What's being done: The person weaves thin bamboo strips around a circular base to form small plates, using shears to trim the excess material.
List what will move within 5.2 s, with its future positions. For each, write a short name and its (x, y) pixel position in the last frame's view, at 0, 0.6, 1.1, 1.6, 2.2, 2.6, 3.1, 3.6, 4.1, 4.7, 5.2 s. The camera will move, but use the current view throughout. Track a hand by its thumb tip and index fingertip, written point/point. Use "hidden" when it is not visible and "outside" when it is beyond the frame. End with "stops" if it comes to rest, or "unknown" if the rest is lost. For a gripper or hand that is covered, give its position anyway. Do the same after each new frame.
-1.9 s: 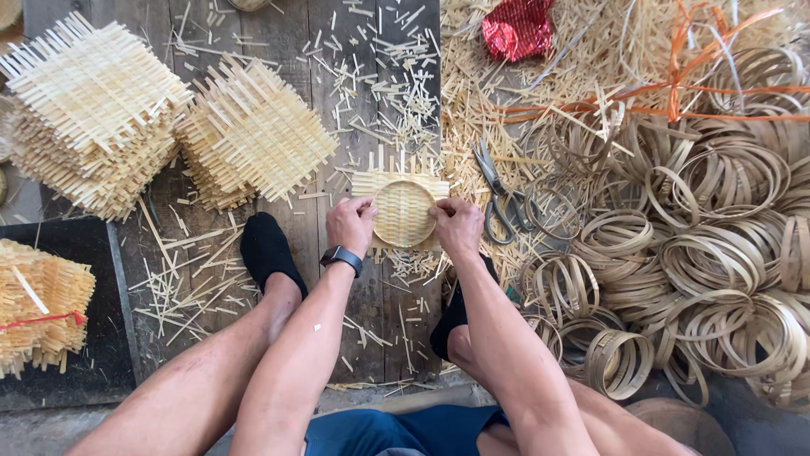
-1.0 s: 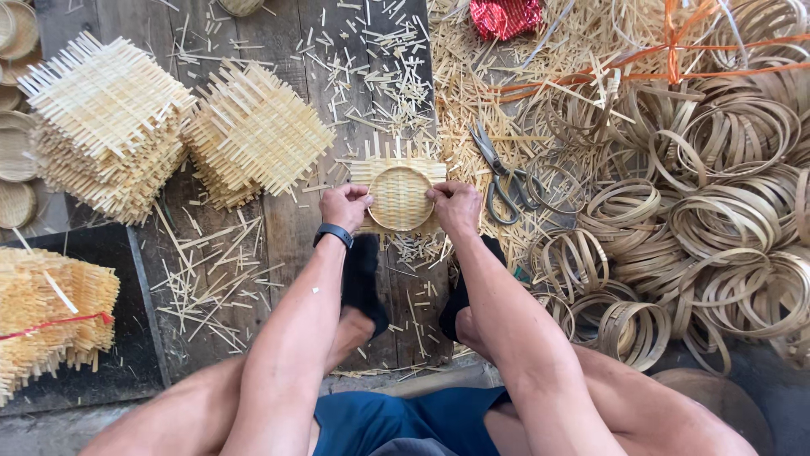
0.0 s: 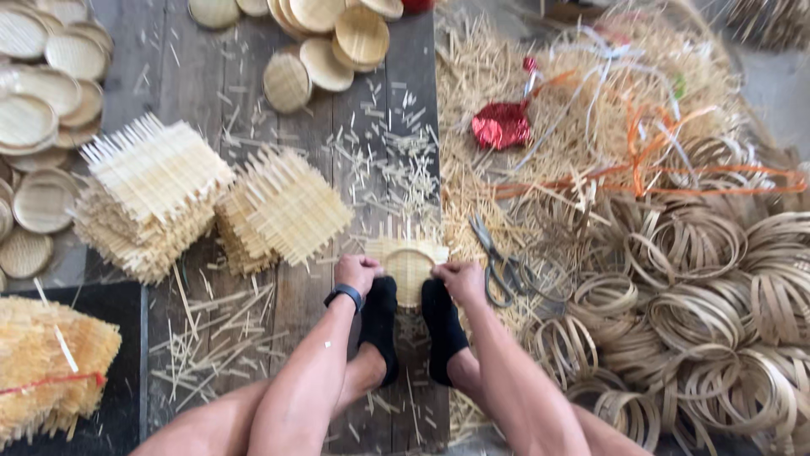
metal shears: (496, 263) (496, 263) (496, 263) (496, 263) (496, 263) (496, 263) (494, 266) (525, 303) (512, 231) (480, 276) (458, 272)
wooden disc with block handle: hidden (481, 340) hidden hidden hidden (392, 275) (401, 282) (393, 261) (397, 264) (399, 260) (406, 268)
woven bamboo mat: (408, 269) (419, 273) (417, 283) (416, 280) (416, 280) (401, 266) (410, 272) (401, 251) (405, 253) (404, 250) (409, 256)
left hand: (381, 268)/(377, 264) (420, 247)/(417, 243) (417, 250)/(415, 253) (414, 248)/(409, 250) (417, 263)/(415, 247) (402, 313)/(415, 306) (404, 303)/(409, 269) (401, 273)/(397, 245) (402, 274)/(396, 243) (405, 271)/(409, 246) (411, 272)/(397, 246)
right hand: (434, 270)/(440, 270) (406, 304)/(398, 314) (430, 264)/(434, 274) (430, 264)/(431, 273) (435, 258)/(449, 270) (527, 235)/(538, 238) (495, 297)/(512, 279) (525, 322)/(530, 316) (506, 238)/(523, 245) (470, 291)/(490, 292) (475, 288)/(485, 280)

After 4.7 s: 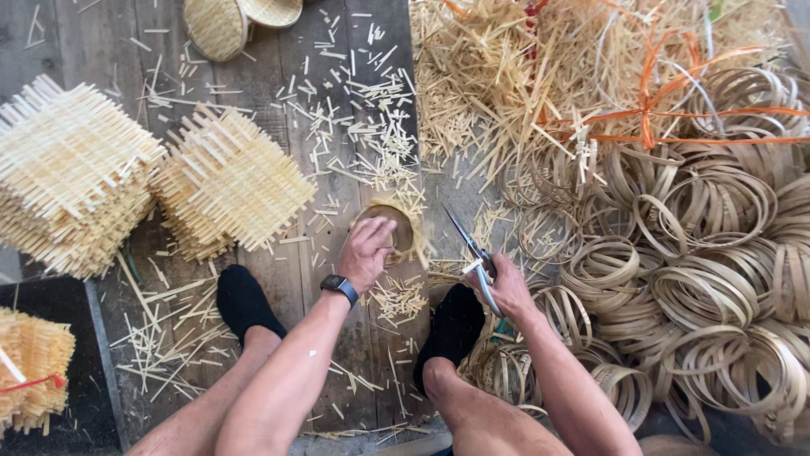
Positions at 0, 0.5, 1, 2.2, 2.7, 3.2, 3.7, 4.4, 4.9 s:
metal shears: (477, 260) (453, 251) (456, 241) (447, 242) (440, 240) (442, 242) (445, 242) (445, 247) (441, 248)
wooden disc with block handle: (386, 232) (394, 240) (392, 239) (390, 247) (390, 248) (390, 250) (387, 248) (387, 254) (387, 259)
woven bamboo mat: (390, 225) (396, 233) (392, 233) (390, 238) (390, 238) (392, 240) (388, 245) (387, 252) (387, 257)
left hand: (391, 252)/(394, 224) (398, 252)/(380, 223) (381, 257)/(392, 227) (387, 261)/(399, 231) (399, 263)/(385, 240) (383, 266)/(397, 241) (396, 266)/(404, 244) (381, 271)/(399, 249) (379, 273)/(402, 261)
right hand: (466, 275)/(489, 272) (473, 268)/(484, 255) (482, 254)/(491, 244) (452, 255)/(475, 239) (454, 258)/(474, 238) (455, 252)/(474, 236) (463, 255)/(477, 244) (475, 259)/(486, 256) (464, 256)/(479, 250)

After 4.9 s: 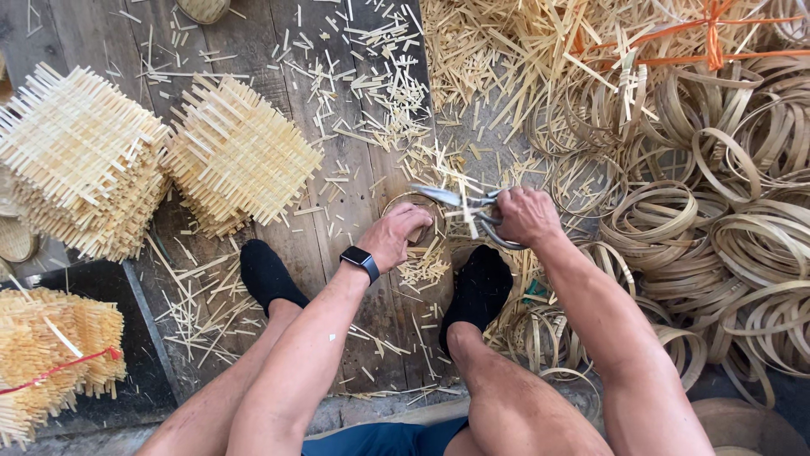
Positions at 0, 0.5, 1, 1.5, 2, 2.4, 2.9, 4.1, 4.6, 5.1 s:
metal shears: (468, 206) (510, 176) stops
wooden disc with block handle: (411, 220) (421, 226) (428, 235) (424, 231) (427, 230) (443, 240) (470, 229) (448, 202) hidden hidden
woven bamboo mat: (411, 218) (422, 224) (428, 236) (424, 231) (427, 230) (429, 230) (393, 235) hidden hidden hidden
woven bamboo mat: (247, 149) (247, 149) (247, 149) (247, 149) (247, 149) (247, 149) (247, 149) (334, 163) (412, 213) (414, 207)
left hand: (402, 236)/(426, 222) (405, 202)/(392, 196) (413, 206)/(411, 206) (401, 232)/(402, 226) (414, 249)/(419, 242) (429, 237)/(421, 221) (385, 195)/(385, 203) (341, 217)/(350, 188) (386, 220)/(356, 201) (389, 218)/(380, 205)
right hand: (496, 213)/(513, 206) (468, 214)/(476, 202) (449, 217)/(451, 220) (450, 229)/(453, 232) (446, 244)/(454, 246) (434, 244)/(438, 250) (497, 232)/(482, 229) (459, 215)/(452, 205) (443, 217)/(450, 201) (491, 194)/(507, 178)

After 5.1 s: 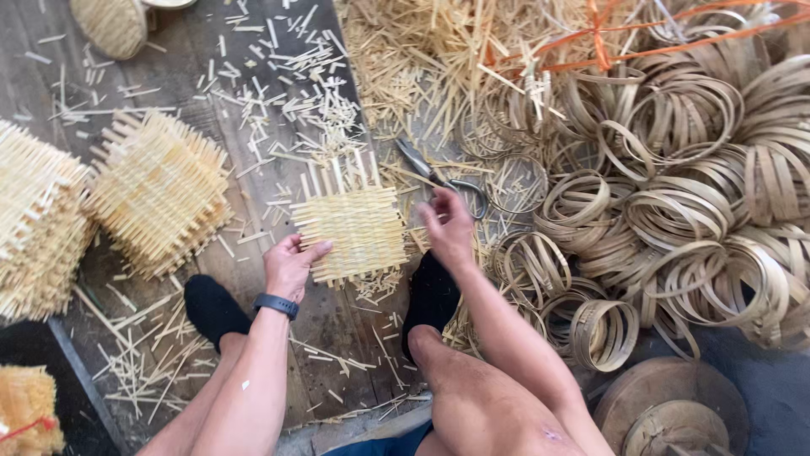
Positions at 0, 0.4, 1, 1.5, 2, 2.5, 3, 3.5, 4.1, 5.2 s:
bamboo strip ring: hidden hidden (395, 271) (397, 297) (369, 265) (382, 280) (359, 284) (359, 242) stops
left hand: (328, 244)/(318, 232) (302, 231)/(257, 217) (366, 225)/(375, 223) (353, 210)/(375, 263) (319, 220)/(334, 238) (349, 232)/(339, 255) (311, 242)/(319, 257) (325, 239)/(320, 230) stops
right hand: (421, 209)/(434, 192) (506, 201)/(505, 203) (409, 243)/(416, 215) (387, 262)/(372, 251) (416, 223)/(402, 246) (402, 225)/(421, 252) (405, 265)/(407, 266) (385, 234)/(391, 227) (386, 219)/(391, 218) (381, 221)/(389, 217)

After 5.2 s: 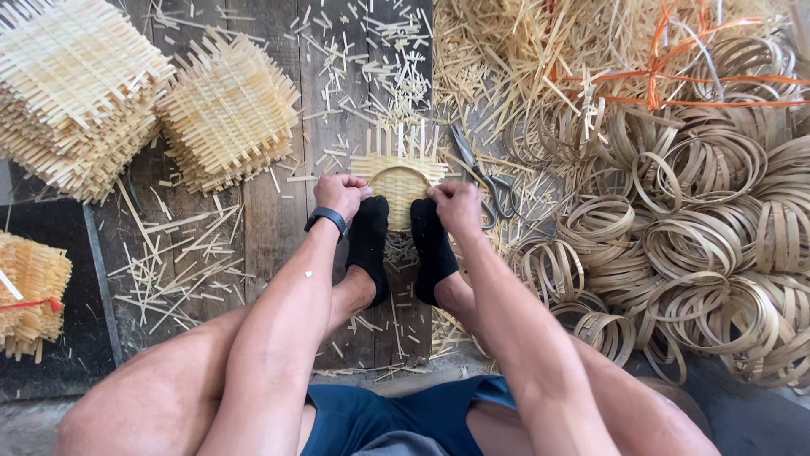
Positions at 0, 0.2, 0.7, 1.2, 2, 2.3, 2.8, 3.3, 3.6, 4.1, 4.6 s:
metal shears: (482, 176) (482, 176) (482, 176) (482, 176) (482, 176) (489, 176) (485, 196) (461, 214) (471, 206) (468, 199) (459, 193)
wooden disc with block handle: hidden (467, 242) (467, 242) hidden hidden (408, 169) (406, 176) (408, 184) stops
woven bamboo mat: (400, 187) (403, 174) (407, 186) (402, 193) (395, 184) (406, 165) (406, 172) (410, 178) (410, 176) (407, 177) (403, 177)
left hand: (369, 190)/(364, 184) (389, 161)/(388, 156) (402, 152)/(401, 155) (402, 155)/(400, 159) (379, 169)/(375, 157) (402, 194)/(416, 194) (406, 198)/(412, 168) (418, 198)/(398, 176) (411, 198)/(402, 172) (405, 205)/(407, 177) (414, 202)/(403, 175)
right hand: (432, 184)/(438, 183) (407, 197)/(402, 218) (392, 214)/(390, 230) (430, 177)/(428, 181) (616, 129)/(624, 149) (495, 215)/(499, 211) (488, 226)/(488, 210) (459, 227)/(483, 221) (486, 222)/(499, 213) (477, 212)/(498, 199) (466, 211)/(491, 193)

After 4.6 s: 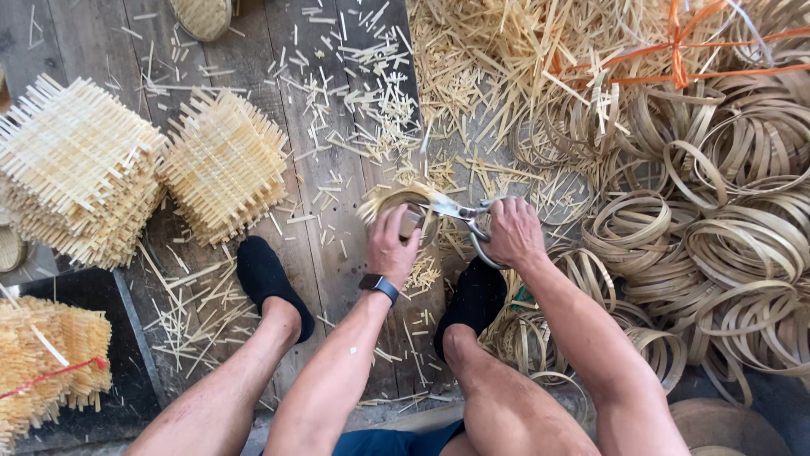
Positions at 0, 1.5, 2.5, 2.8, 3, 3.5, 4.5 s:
metal shears: (466, 217) (456, 217) (458, 218) (483, 204) (487, 198) stops
wooden disc with block handle: (405, 218) (401, 226) (409, 232) (405, 232) (406, 235) (414, 249) (410, 244)
woven bamboo mat: (402, 208) (400, 219) (409, 229) (405, 231) (406, 233) (414, 248) (409, 244)
left hand: (416, 232)/(402, 206) (401, 241)/(406, 206) (400, 252)/(419, 224) (395, 250)/(415, 224) (385, 225)/(376, 204) (395, 225)/(393, 220) (388, 246)/(391, 240)
right hand: (476, 233)/(503, 211) (470, 230)/(488, 207) (471, 239)/(493, 212) (493, 228)/(516, 219) (494, 233)/(519, 212) (434, 228)/(437, 229) (435, 242)/(439, 249)

